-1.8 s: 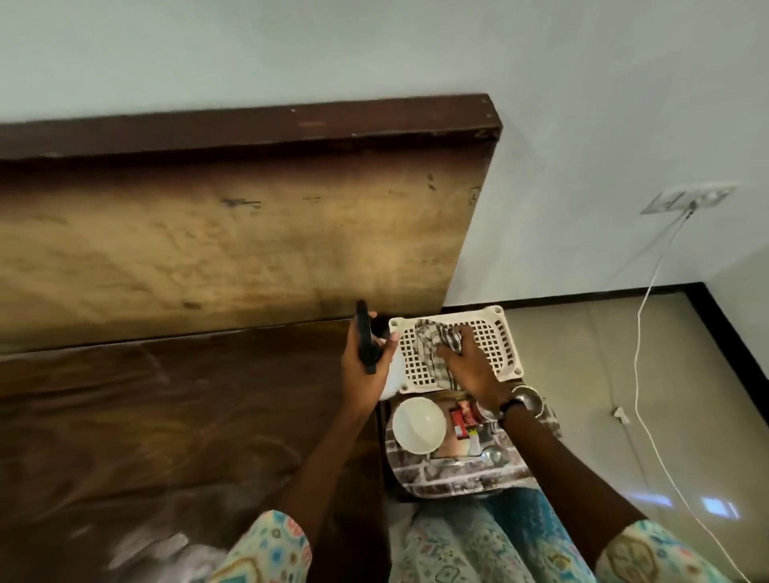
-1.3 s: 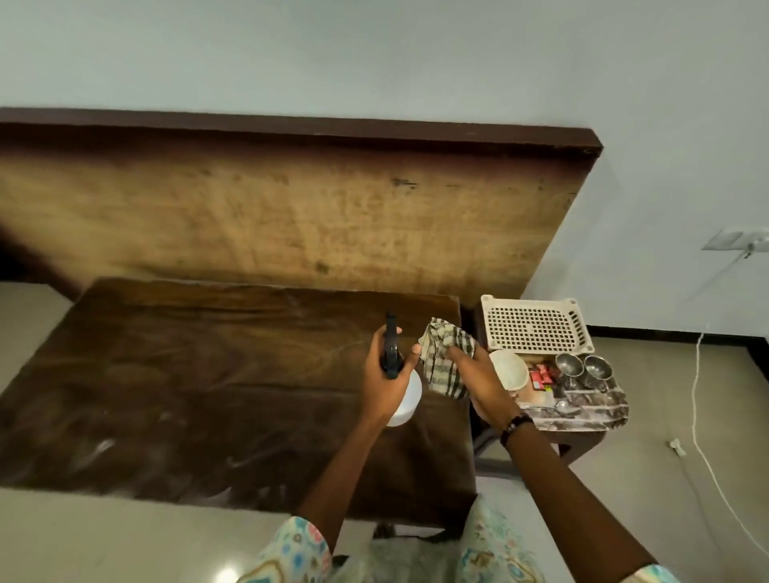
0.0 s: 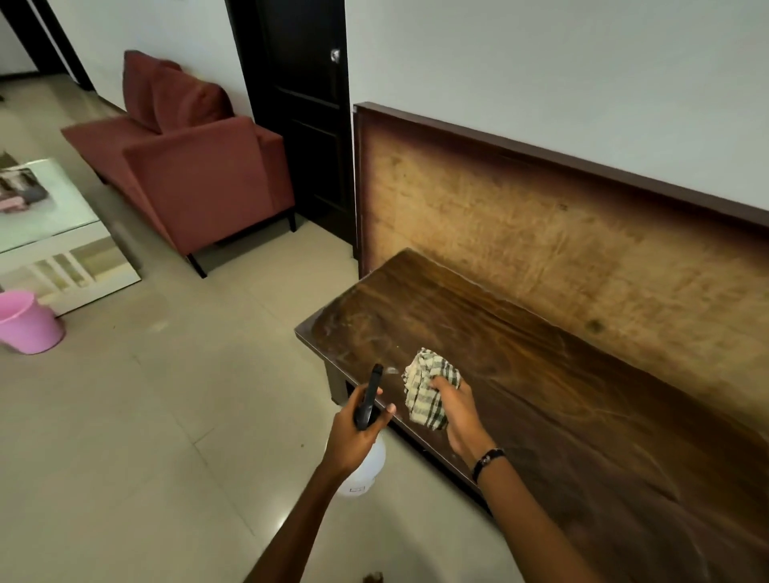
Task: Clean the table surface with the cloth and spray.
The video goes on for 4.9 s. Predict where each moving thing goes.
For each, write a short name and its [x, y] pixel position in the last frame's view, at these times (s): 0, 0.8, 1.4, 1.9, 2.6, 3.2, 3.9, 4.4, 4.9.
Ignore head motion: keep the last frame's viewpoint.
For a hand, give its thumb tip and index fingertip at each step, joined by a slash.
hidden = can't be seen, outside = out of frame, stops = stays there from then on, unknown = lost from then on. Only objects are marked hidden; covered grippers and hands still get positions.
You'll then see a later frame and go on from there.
white spray bottle with black nozzle: [363, 417] [314, 331] [314, 354] [295, 354] [280, 332] [286, 326] [312, 326] [305, 313] [308, 298]
checkered cloth: [428, 387] [368, 314] [356, 335] [350, 339] [313, 324] [309, 328] [361, 336] [323, 311] [343, 307]
left hand: [394, 409]/[385, 393] [337, 324]/[332, 320] [327, 349]/[322, 351] [308, 351]/[306, 349] [295, 330]/[294, 327] [299, 324]/[299, 321] [322, 322]/[316, 325] [318, 311]/[315, 311] [323, 294]/[324, 296]
right hand: [430, 385]/[421, 378] [368, 309]/[372, 308] [355, 334]/[364, 331] [345, 346]/[357, 333] [296, 333]/[305, 318] [298, 338]/[299, 327] [349, 341]/[359, 329] [312, 321]/[316, 307] [330, 313]/[335, 305]

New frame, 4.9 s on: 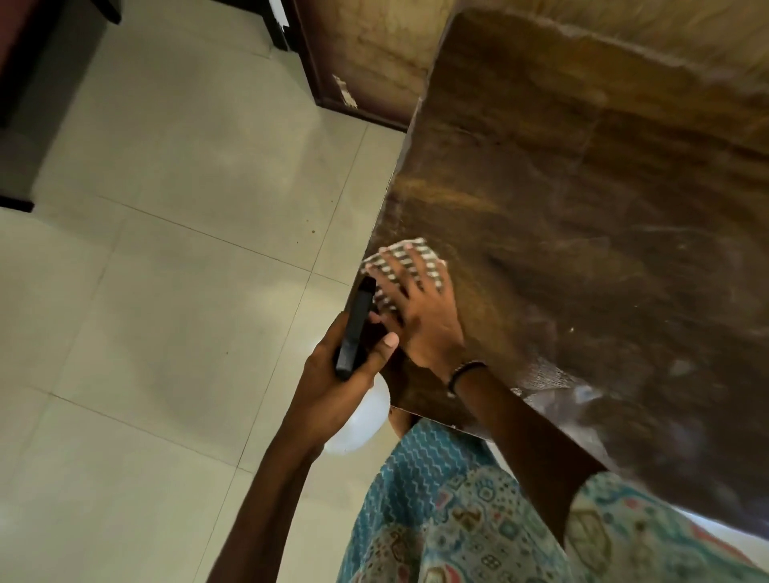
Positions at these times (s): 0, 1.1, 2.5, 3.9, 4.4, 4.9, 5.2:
white spray bottle with black nozzle: [347, 359] [410, 303] [416, 240] [388, 183] [431, 155] [435, 129] [427, 116]
checkered cloth: [402, 272] [484, 299] [478, 256] [439, 137] [535, 157] [457, 94] [496, 135]
left hand: [391, 336]/[380, 317] [431, 292]/[428, 296] [439, 224]/[427, 234] [416, 174]/[403, 185] [457, 140]/[430, 159] [467, 120]/[445, 131] [461, 103]/[437, 123]
right hand: [383, 306]/[379, 272] [468, 332]/[460, 290] [464, 290]/[452, 251] [411, 168]/[413, 133] [512, 183]/[516, 146] [437, 126]/[430, 98] [482, 169]/[472, 130]

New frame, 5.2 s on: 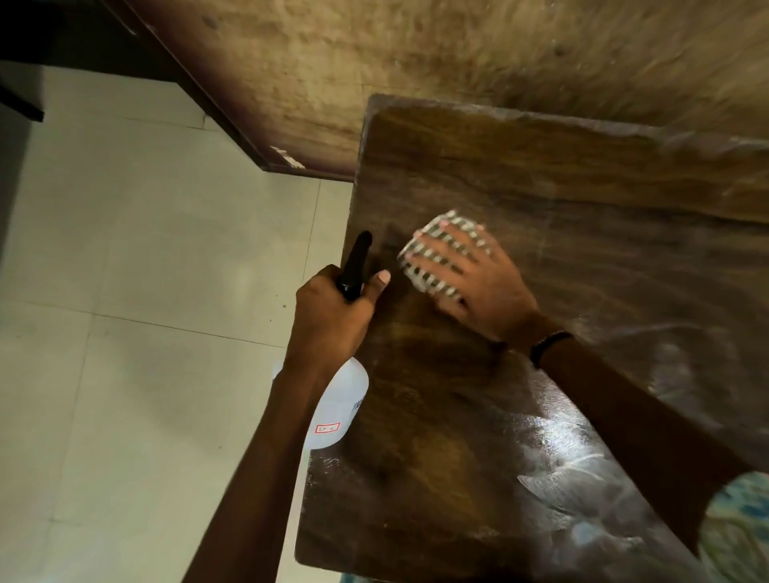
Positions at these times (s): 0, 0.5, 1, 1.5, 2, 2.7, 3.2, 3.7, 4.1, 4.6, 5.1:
white spray bottle with black nozzle: [351, 284] [369, 254] [379, 215] [350, 222] [352, 272] [523, 266] [514, 229] [492, 237] [495, 259] [507, 304] [538, 359]
checkered cloth: [441, 252] [416, 242] [475, 146] [402, 195] [380, 196] [647, 207] [595, 132] [629, 149] [527, 191] [566, 166] [660, 241]
left hand: [386, 267]/[365, 283] [406, 239]/[380, 243] [413, 198]/[385, 218] [388, 203]/[363, 225] [391, 261]/[368, 278] [562, 260]/[524, 268] [560, 216]/[517, 229] [534, 223]/[503, 241] [540, 244]/[502, 255] [548, 292]/[518, 297] [574, 350]/[543, 350]
right hand: [433, 292]/[414, 251] [400, 283]/[387, 248] [449, 176]/[450, 133] [388, 233]/[371, 201] [365, 240]/[355, 201] [612, 227]/[628, 182] [557, 154]/[572, 109] [588, 169]/[607, 126] [512, 232]/[498, 191] [542, 200]/[536, 157] [634, 271]/[632, 227]

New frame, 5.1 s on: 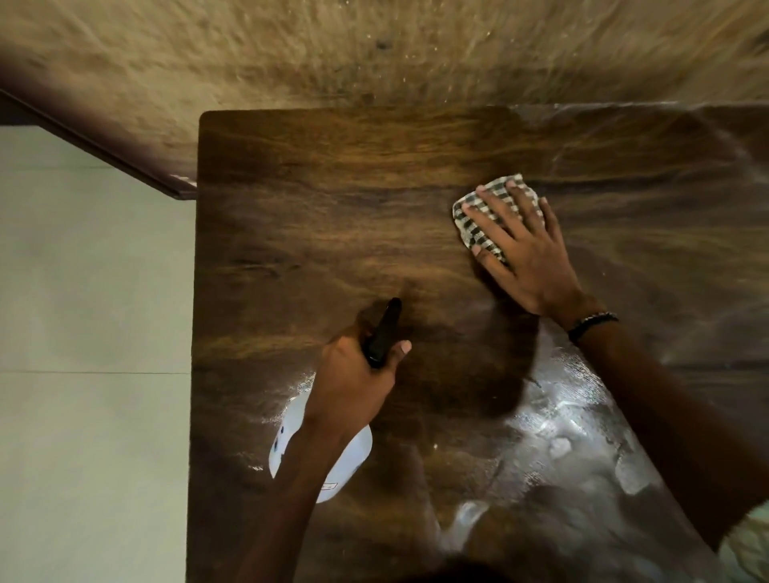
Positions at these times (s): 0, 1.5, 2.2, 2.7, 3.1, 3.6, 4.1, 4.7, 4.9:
white spray bottle with black nozzle: [376, 351] [374, 478] [425, 543] [387, 563] [397, 569] outside outside outside outside
checkered cloth: [495, 215] [475, 279] [519, 347] [378, 438] [491, 386] [536, 431] [528, 495] [547, 517] [442, 522]
left hand: [406, 337]/[385, 341] [402, 472]/[380, 462] [463, 547]/[427, 503] [423, 551]/[403, 551] [433, 563]/[409, 547] outside/[441, 569] outside outside outside
right hand: [478, 247]/[471, 205] [447, 308]/[450, 258] [499, 375]/[494, 327] [373, 479]/[349, 447] [468, 417]/[461, 370] [519, 460]/[507, 415] [519, 529]/[496, 486] [523, 550]/[513, 500] [424, 563]/[412, 518]

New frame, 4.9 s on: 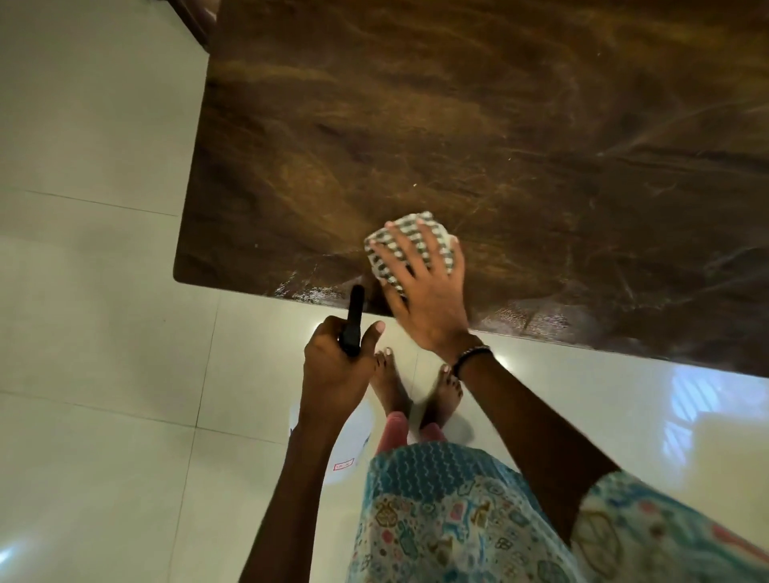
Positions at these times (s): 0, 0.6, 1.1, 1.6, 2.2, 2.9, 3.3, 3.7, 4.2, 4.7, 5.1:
white spray bottle with black nozzle: [350, 339] [304, 332] [374, 337] [534, 353] [589, 335] [602, 297] [622, 271] [619, 239] [596, 204] [589, 170] [578, 142]
checkered cloth: [407, 250] [457, 257] [498, 296] [591, 337] [694, 291] [654, 242] [689, 279] [702, 212] [618, 149] [674, 148] [630, 182]
left hand: [376, 320]/[357, 326] [336, 313]/[318, 326] [410, 324]/[384, 322] [573, 347]/[535, 339] [630, 326]/[580, 314] [648, 288]/[604, 296] [677, 259]/[613, 276] [665, 230]/[612, 240] [641, 194]/[595, 202] [636, 157]/[590, 173] [623, 128]/[578, 142]
right hand: [385, 284]/[381, 244] [429, 280]/[437, 238] [477, 325]/[476, 286] [574, 372]/[562, 330] [661, 313]/[664, 273] [626, 273]/[628, 228] [666, 310]/[657, 269] [670, 236]/[676, 196] [590, 182]/[590, 142] [637, 173]/[646, 133] [614, 215]/[601, 176]

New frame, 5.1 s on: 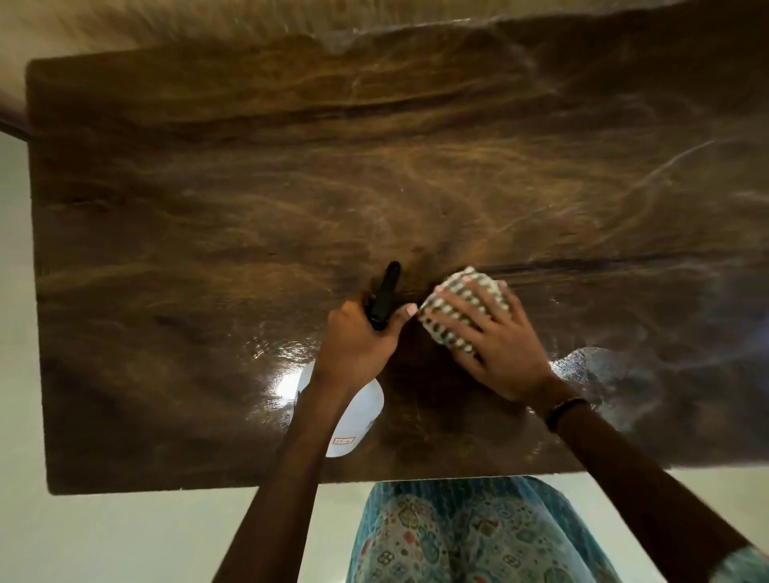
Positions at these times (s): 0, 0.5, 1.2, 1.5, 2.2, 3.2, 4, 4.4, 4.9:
white spray bottle with black nozzle: [379, 314] [381, 273] [354, 252] [347, 234] [366, 164] [300, 131] [367, 195] [480, 162] [552, 135]
checkered cloth: [461, 308] [499, 227] [464, 225] [388, 161] [475, 120] [411, 86] [420, 84] [621, 124] [659, 90]
left hand: [410, 302]/[387, 303] [411, 260]/[389, 271] [385, 233]/[366, 242] [378, 219]/[362, 228] [396, 144]/[367, 165] [334, 115]/[316, 139] [400, 177]/[377, 188] [517, 145]/[485, 158] [590, 117]/[545, 133]
right hand: [453, 342]/[434, 306] [475, 256]/[473, 215] [448, 260]/[436, 220] [370, 199]/[363, 160] [455, 153]/[451, 112] [396, 125]/[382, 85] [400, 117]/[393, 79] [595, 160]/[593, 115] [630, 121]/[632, 76]

